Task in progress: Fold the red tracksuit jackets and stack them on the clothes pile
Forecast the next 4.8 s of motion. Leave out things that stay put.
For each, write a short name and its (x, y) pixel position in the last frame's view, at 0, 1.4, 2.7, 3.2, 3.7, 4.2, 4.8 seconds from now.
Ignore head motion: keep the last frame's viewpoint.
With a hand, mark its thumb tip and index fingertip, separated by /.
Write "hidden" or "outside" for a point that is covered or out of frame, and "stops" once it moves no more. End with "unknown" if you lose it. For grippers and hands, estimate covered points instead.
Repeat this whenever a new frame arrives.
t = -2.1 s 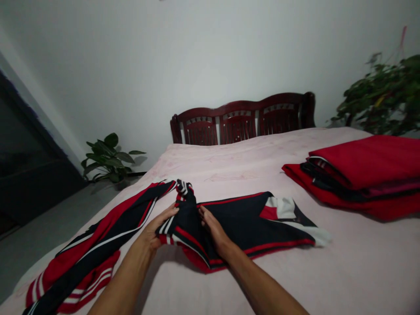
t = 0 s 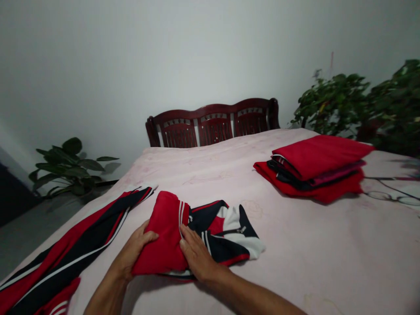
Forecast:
red and navy tracksuit jacket: (197, 236) (226, 234) (318, 123) (295, 137) (273, 150) stops
red and navy tracksuit jacket: (69, 247) (69, 247) (69, 247) (69, 247) (69, 247) (69, 247) (40, 276)
left hand: (163, 232)/(166, 216) (251, 290)/(254, 254) (206, 249)/(214, 238) (210, 250)/(217, 243) (209, 252)/(220, 246) (193, 248)/(204, 237) (67, 267)/(52, 259)
right hand: (183, 236)/(179, 224) (231, 213)/(233, 201) (320, 128)/(327, 123) unknown

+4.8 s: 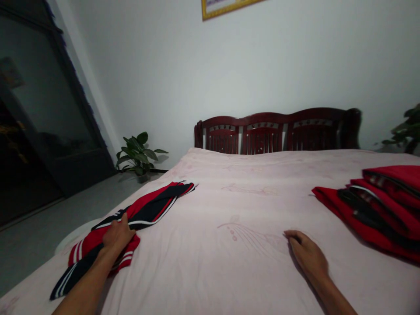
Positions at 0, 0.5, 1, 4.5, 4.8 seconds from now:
red and navy tracksuit jacket: (125, 226) (173, 208) (230, 226) (239, 226) (242, 232)
left hand: (134, 226)/(127, 217) (177, 185)/(180, 186) (186, 227)/(185, 209) (186, 213)/(176, 203) (183, 219)/(176, 208)
right hand: (290, 236)/(285, 233) (289, 235)/(286, 232) (314, 223)/(299, 220) (322, 249)/(316, 232) (357, 258)/(348, 240)

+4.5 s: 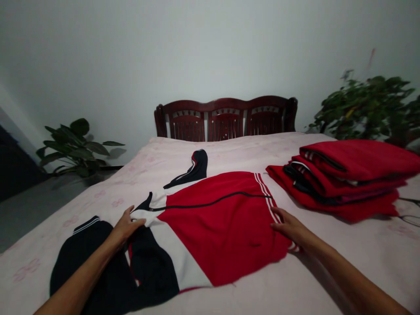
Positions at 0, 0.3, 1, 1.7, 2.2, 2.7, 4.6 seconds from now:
red and navy tracksuit jacket: (200, 223) (205, 225) (219, 223) (226, 221) (219, 236) (214, 218) (211, 228)
left hand: (144, 216)/(132, 206) (142, 223)/(131, 212) (92, 231)/(100, 223) (152, 248)/(159, 224) (124, 294)/(130, 292) (142, 228)/(144, 221) (136, 259)/(142, 254)
right hand: (275, 220)/(270, 206) (297, 220)/(291, 207) (258, 269)/(249, 242) (295, 262)/(276, 253) (311, 269)/(302, 267) (282, 213)/(276, 214) (273, 205)/(274, 203)

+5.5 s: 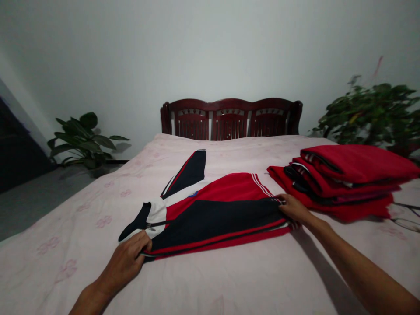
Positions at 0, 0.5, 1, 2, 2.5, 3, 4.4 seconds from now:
red and navy tracksuit jacket: (213, 214) (215, 216) (219, 229) (222, 227) (219, 224) (219, 220) (210, 231)
left hand: (139, 253)/(146, 254) (143, 261)/(165, 248) (127, 268)/(151, 261) (183, 199)/(179, 192) (182, 188)/(172, 179) (179, 182)/(175, 181) (173, 197)/(171, 194)
right hand: (283, 205)/(275, 199) (281, 231)/(264, 220) (295, 249)/(280, 242) (291, 226)/(293, 222) (249, 187)/(247, 183) (248, 183)/(245, 182) (206, 182)/(203, 182)

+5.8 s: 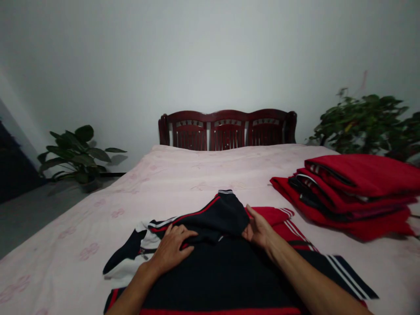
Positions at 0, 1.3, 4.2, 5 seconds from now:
red and navy tracksuit jacket: (223, 258) (226, 264) (228, 265) (235, 264)
left hand: (191, 245)/(198, 235) (197, 265)/(206, 262) (161, 223)/(170, 213) (167, 209)/(169, 207)
right hand: (242, 209)/(237, 211) (289, 208)/(288, 202) (226, 236)/(221, 227) (201, 257)/(193, 250)

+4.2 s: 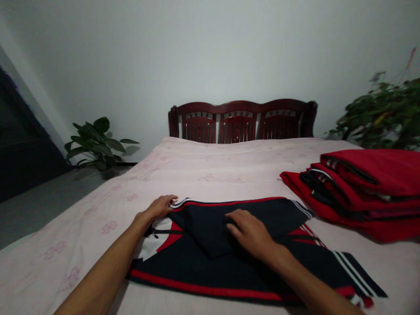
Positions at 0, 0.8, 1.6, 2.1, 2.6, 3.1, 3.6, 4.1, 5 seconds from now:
red and navy tracksuit jacket: (230, 248) (237, 247) (242, 261) stops
left hand: (170, 209)/(178, 200) (175, 196)/(178, 195) (206, 211)/(200, 200) (190, 210)/(186, 200) (221, 237)/(217, 220) unknown
right hand: (230, 224)/(226, 216) (205, 240)/(199, 234) (278, 209)/(280, 198) (277, 212)/(280, 202) (278, 213)/(281, 202) (279, 213)/(282, 203) (279, 213)/(282, 202) (315, 233)/(314, 230) (307, 223)/(295, 226)

